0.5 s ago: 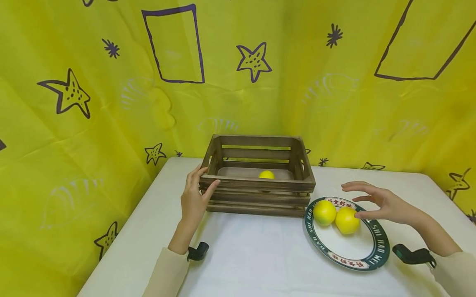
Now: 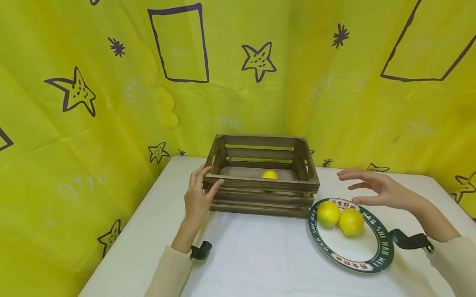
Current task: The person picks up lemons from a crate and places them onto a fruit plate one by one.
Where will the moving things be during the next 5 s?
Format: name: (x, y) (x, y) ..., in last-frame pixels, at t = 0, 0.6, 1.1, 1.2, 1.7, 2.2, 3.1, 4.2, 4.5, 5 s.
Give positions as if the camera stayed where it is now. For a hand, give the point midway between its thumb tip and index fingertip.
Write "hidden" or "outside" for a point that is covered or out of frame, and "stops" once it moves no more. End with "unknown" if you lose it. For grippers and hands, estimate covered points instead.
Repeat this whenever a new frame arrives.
right hand: (352, 190) (333, 170) (313, 158) (311, 157) (295, 150) (273, 149) (262, 165) (272, 180) stops

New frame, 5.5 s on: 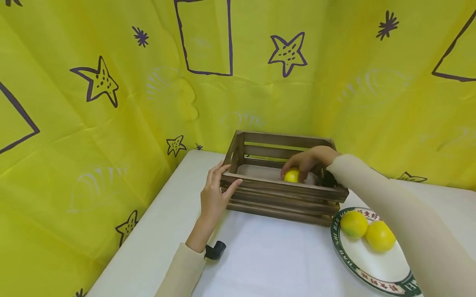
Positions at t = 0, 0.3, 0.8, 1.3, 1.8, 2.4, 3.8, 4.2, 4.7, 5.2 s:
yellow lemon: (292, 177) (294, 174) (285, 167) (285, 160) (290, 158) (304, 156) (362, 181) (370, 202) (371, 236) hidden
right hand: (296, 182) (295, 178) (286, 170) (287, 164) (291, 161) (305, 159) (364, 185) (372, 207) (371, 238) unknown

